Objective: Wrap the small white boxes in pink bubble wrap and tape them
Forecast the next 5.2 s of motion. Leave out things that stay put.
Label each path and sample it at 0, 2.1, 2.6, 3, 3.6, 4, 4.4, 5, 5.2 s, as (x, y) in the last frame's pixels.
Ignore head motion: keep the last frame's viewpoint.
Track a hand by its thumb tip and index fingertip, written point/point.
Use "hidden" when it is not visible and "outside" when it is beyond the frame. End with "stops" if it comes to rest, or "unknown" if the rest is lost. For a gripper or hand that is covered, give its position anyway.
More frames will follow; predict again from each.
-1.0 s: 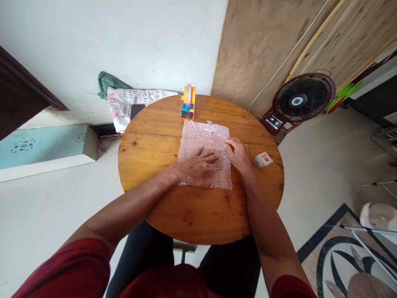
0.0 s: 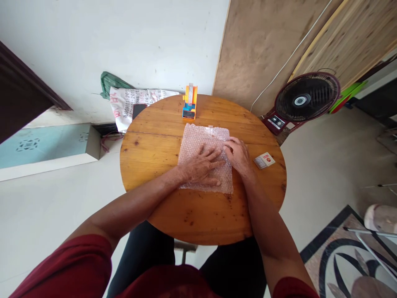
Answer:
small white box with red logo: (265, 161) (210, 148) (221, 145) (208, 157) stops
left hand: (219, 184)/(225, 163) (218, 183)/(221, 165) (200, 165)/(208, 152) (197, 166)/(206, 149) (193, 165)/(205, 150) stops
right hand: (226, 147)/(222, 145) (208, 155)/(206, 144) (220, 151)/(219, 140) (208, 166)/(205, 150) (209, 165)/(204, 150) (212, 165)/(206, 152) (211, 166)/(206, 152) stops

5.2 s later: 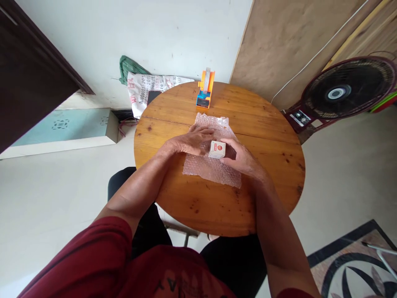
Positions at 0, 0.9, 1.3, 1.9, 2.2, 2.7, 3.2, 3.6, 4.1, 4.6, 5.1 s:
pink bubble wrap sheet: (213, 151) (215, 149) (215, 148) (215, 150) (216, 152) (217, 152) (218, 153) (218, 153) (220, 149) (221, 147) (219, 145)
left hand: (204, 154)/(217, 141) (215, 155)/(225, 148) (215, 153)/(226, 144) (214, 156)/(222, 148) (214, 160)/(221, 153) (219, 160)/(224, 145) (204, 181)/(211, 174) (208, 176)/(210, 178) (210, 173)/(212, 171) (215, 150)/(214, 151) (216, 154)/(215, 154)
right hand: (223, 159)/(217, 140) (232, 148)/(231, 131) (232, 148)/(229, 132) (237, 143)/(237, 131) (237, 144)/(238, 132) (235, 144)/(232, 135) (228, 153)/(223, 144) (221, 160)/(218, 151) (217, 161)/(217, 149) (229, 145)/(224, 154) (224, 157)/(218, 147)

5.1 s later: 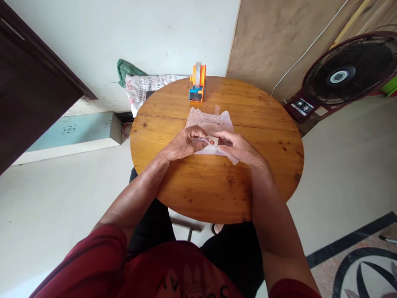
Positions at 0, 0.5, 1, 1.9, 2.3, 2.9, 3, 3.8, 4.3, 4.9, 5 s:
left hand: (208, 144)/(207, 144) (209, 145)/(208, 145) (209, 143)/(206, 143) (216, 149)/(207, 146) (214, 147)/(207, 146) (211, 145)/(206, 144) (211, 145)/(207, 145) (208, 142)/(205, 140) (189, 146)/(192, 146) (196, 147)/(187, 148) (201, 148)/(191, 147)
right hand: (216, 147)/(210, 138) (214, 149)/(209, 138) (220, 148)/(219, 138) (222, 144)/(222, 145) (223, 145)/(223, 146) (224, 141)/(223, 139) (224, 139)/(221, 134) (212, 148)/(211, 150) stops

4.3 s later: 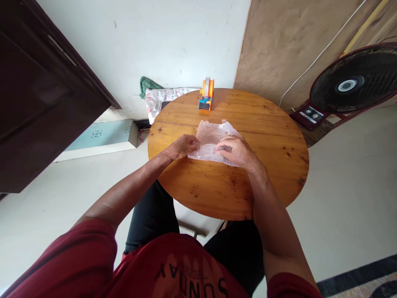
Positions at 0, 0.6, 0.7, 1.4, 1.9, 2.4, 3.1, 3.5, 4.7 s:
pink bubble wrap sheet: (214, 144) (217, 143) (216, 144) (222, 144) stops
left hand: (197, 148)/(199, 148) (202, 149)/(195, 150) (207, 150)/(199, 149) (211, 153)/(210, 152) (215, 151)/(212, 149) (213, 152)/(220, 154) (217, 155)/(220, 155) stops
right hand: (217, 150)/(216, 152) (218, 150)/(216, 152) (217, 150)/(215, 152) (217, 150)/(215, 152) (218, 151)/(217, 151) (218, 151)/(214, 139) (229, 148)/(224, 140) (228, 141)/(225, 141) (226, 132)/(230, 138)

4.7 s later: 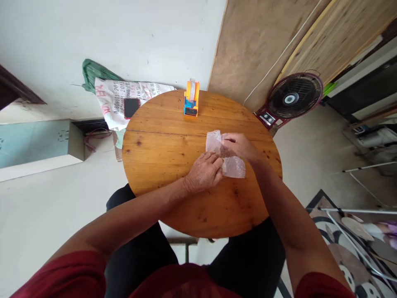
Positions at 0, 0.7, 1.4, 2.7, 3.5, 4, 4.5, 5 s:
left hand: (220, 169)/(222, 167) (220, 169)/(223, 166) (219, 170)/(226, 164) (219, 169)/(221, 165) (223, 166)/(215, 163) stops
right hand: (223, 143)/(227, 149) (235, 165)/(238, 168) (234, 164)/(235, 166) (225, 161)/(222, 168) (223, 171)/(215, 161) (222, 170)/(218, 148) (227, 163)/(226, 145) (223, 153)/(219, 155)

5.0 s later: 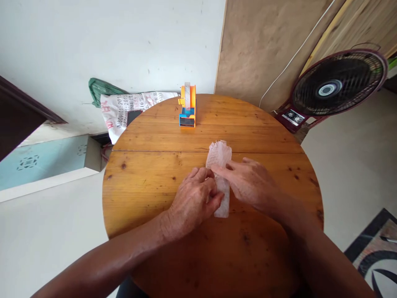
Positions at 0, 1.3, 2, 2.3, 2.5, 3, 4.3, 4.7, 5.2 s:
pink bubble wrap sheet: (219, 179) (219, 181) (220, 180) (219, 180) (219, 179) (219, 179) (223, 186) (219, 191) (219, 202)
left hand: (218, 193)/(213, 199) (221, 191)/(215, 198) (223, 192)/(215, 201) (224, 193)/(214, 201) (224, 193)/(215, 200) (222, 194)/(219, 195) (216, 195)/(214, 184) (217, 195)/(208, 168) (215, 198)/(213, 185)
right hand: (224, 178)/(219, 179) (223, 171)/(214, 168) (220, 162)/(222, 150) (216, 163)/(218, 159) (216, 162)/(218, 160) unknown

